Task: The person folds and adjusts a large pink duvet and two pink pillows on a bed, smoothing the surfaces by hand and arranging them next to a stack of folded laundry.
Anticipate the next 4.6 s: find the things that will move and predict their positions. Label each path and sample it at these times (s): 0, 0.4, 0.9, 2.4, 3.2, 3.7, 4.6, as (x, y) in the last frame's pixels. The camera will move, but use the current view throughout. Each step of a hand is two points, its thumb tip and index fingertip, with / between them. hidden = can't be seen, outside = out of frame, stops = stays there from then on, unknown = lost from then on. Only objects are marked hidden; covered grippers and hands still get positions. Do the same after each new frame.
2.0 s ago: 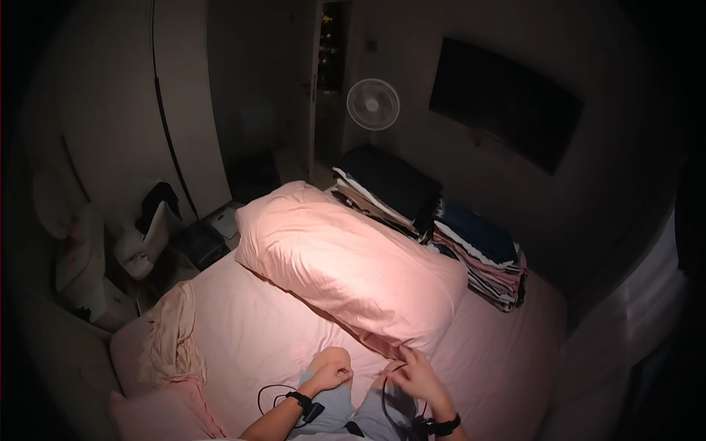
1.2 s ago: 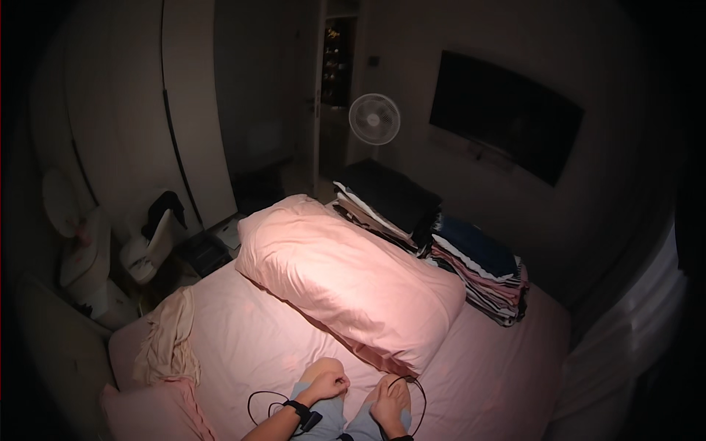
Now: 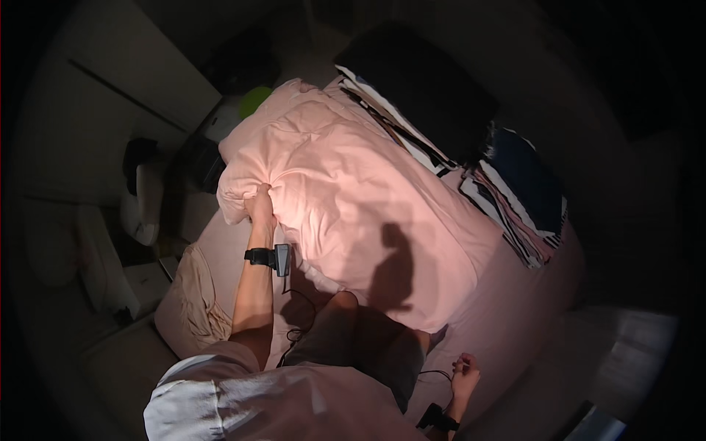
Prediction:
large pink duvet: (353, 204) (440, 198) (479, 301) (389, 223) (399, 228) (372, 237) (333, 290)
left hand: (272, 184)/(271, 185) (495, 323)/(497, 310) outside (333, 139)/(345, 129) (262, 138)/(258, 141) (229, 169)/(232, 155) (186, 282)/(182, 268)
right hand: (456, 362)/(460, 358) (564, 365)/(561, 325) (520, 432)/(515, 425) (479, 286)/(499, 262) (509, 327)/(516, 313) (511, 343)/(522, 333) (395, 421)/(412, 415)

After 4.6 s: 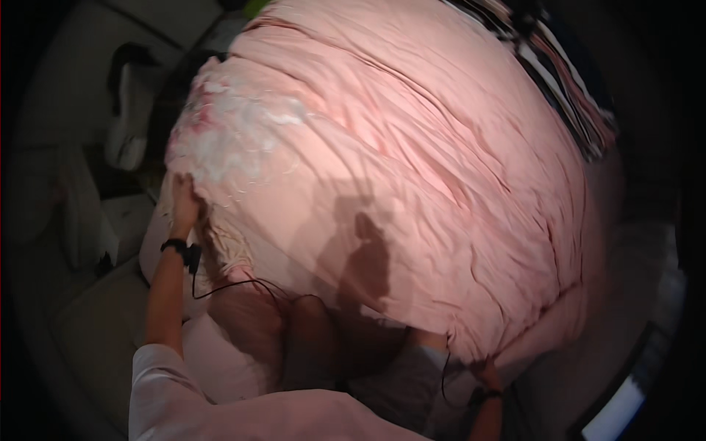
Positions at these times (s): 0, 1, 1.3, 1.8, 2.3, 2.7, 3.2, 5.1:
large pink duvet: (397, 176) (522, 269) (515, 272) (482, 226) (465, 221) (434, 178) (433, 157) (546, 271)
left hand: (191, 193)/(186, 174) (347, 228)/(323, 197) (334, 215)/(294, 203) (323, 213)/(327, 215) (323, 223)/(304, 227) (303, 136)/(316, 110) (272, 124)/(294, 100) (486, 204)/(523, 181)
right hand: (469, 368)/(485, 358) (514, 408)/(513, 407) (489, 412)/(486, 411) outside (559, 425)/(573, 415) (531, 323)/(541, 304) (528, 348)/(536, 334) (571, 338)/(574, 338)

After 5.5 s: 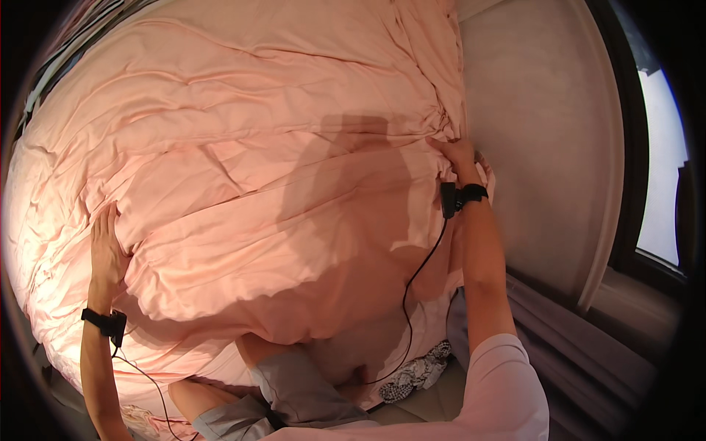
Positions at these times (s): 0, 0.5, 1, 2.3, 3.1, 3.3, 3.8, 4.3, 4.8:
large pink duvet: (248, 171) (236, 175) (213, 171) (230, 155) (240, 146) (239, 146) (246, 136) (172, 186) (150, 216)
left hand: (130, 243)/(110, 204) (121, 234)/(113, 210) (89, 223)/(86, 193) (154, 186)/(151, 155) (219, 172)/(216, 125) (271, 153)/(270, 112) (258, 156)/(253, 88) (231, 178)/(222, 118) (208, 174)/(207, 147)
right hand: (424, 139)/(441, 141) (446, 137)/(453, 139) (477, 98)/(486, 91) (409, 115)/(402, 106) (428, 121)/(415, 103) (427, 119)/(416, 105) (404, 135)/(396, 93) (369, 150)/(354, 90) (245, 161)/(243, 130)

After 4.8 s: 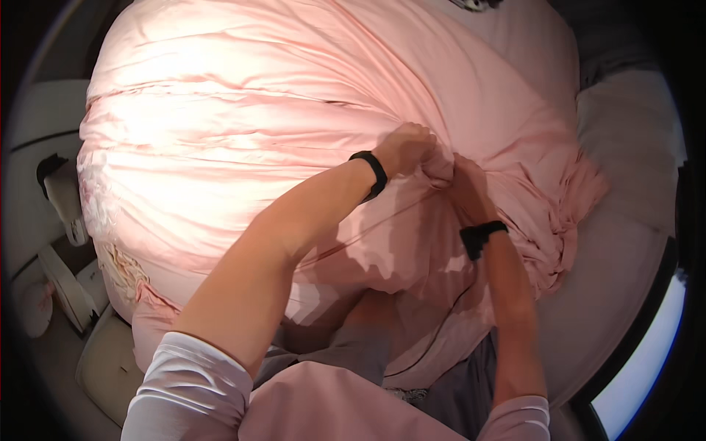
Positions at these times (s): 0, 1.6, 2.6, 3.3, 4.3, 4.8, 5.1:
large pink duvet: (336, 149) (253, 125) (210, 118) (188, 98) (162, 110) (148, 106) (145, 112)
left hand: (415, 168)/(428, 151) (237, 115)/(252, 77) (188, 116)/(202, 85) (146, 129)/(151, 84) (143, 101)/(142, 92) (129, 104)/(128, 95) (112, 121)/(111, 96)
right hand: (442, 183)/(455, 162) (291, 133)/(283, 85) (212, 119)/(221, 104) (186, 121)/(182, 86) (161, 108)/(161, 88) (148, 109)/(147, 95) (129, 124)/(127, 90)

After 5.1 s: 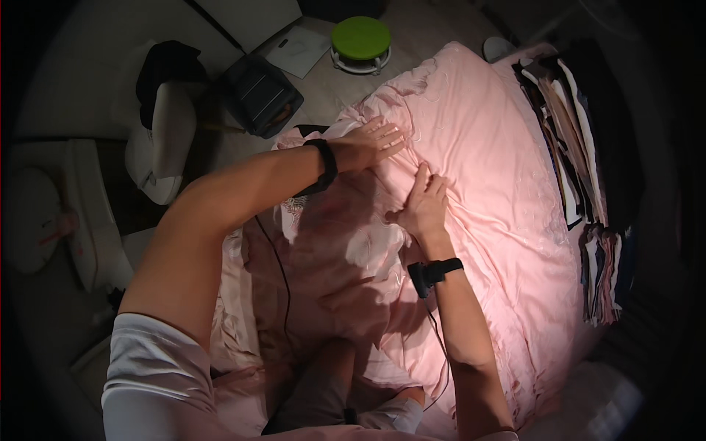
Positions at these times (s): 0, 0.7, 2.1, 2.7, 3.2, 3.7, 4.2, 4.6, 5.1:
large pink duvet: (430, 232) (430, 232) (415, 200) (410, 216) (416, 222) (407, 206) (409, 191) (410, 199) (434, 226)
left hand: (367, 167)/(401, 145) (348, 163)/(388, 142) (373, 108)/(367, 119) (295, 218)/(281, 199) (346, 227)/(324, 204) (318, 165)/(319, 155) (351, 94)/(365, 113) (372, 102)/(376, 121) (399, 108)/(402, 115)
right hand: (395, 212)/(427, 174) (374, 193)/(411, 152) (385, 189)/(406, 170) (385, 183)/(406, 167) (383, 175)/(402, 162) (396, 188)/(416, 179) (386, 187)/(406, 175) (383, 181)/(403, 173) (387, 190)/(405, 167)

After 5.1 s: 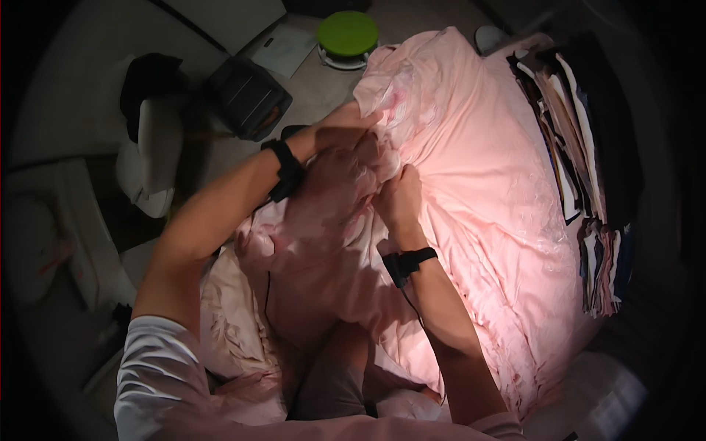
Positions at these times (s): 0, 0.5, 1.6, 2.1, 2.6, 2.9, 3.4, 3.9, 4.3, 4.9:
large pink duvet: (425, 226) (416, 240) (411, 240) (454, 295) (481, 304) (438, 270) (425, 266) (376, 258) (343, 255) (262, 190)
left hand: (383, 110)/(387, 116) (386, 130)/(375, 130) (296, 157)/(303, 143) (362, 251)/(374, 216) (350, 283)/(365, 241) (341, 242)/(341, 209) (387, 304)/(384, 270) (337, 269)/(355, 233) (336, 293)/(338, 256) (178, 204)/(195, 200)
right hand: (375, 191)/(392, 168) (451, 79)/(394, 41) (414, 93)/(407, 83) (457, 121)/(441, 107) (483, 103)/(466, 93) (456, 113)/(445, 98) (431, 328)/(429, 309) (420, 412)/(410, 381) outside (264, 248)/(265, 218)

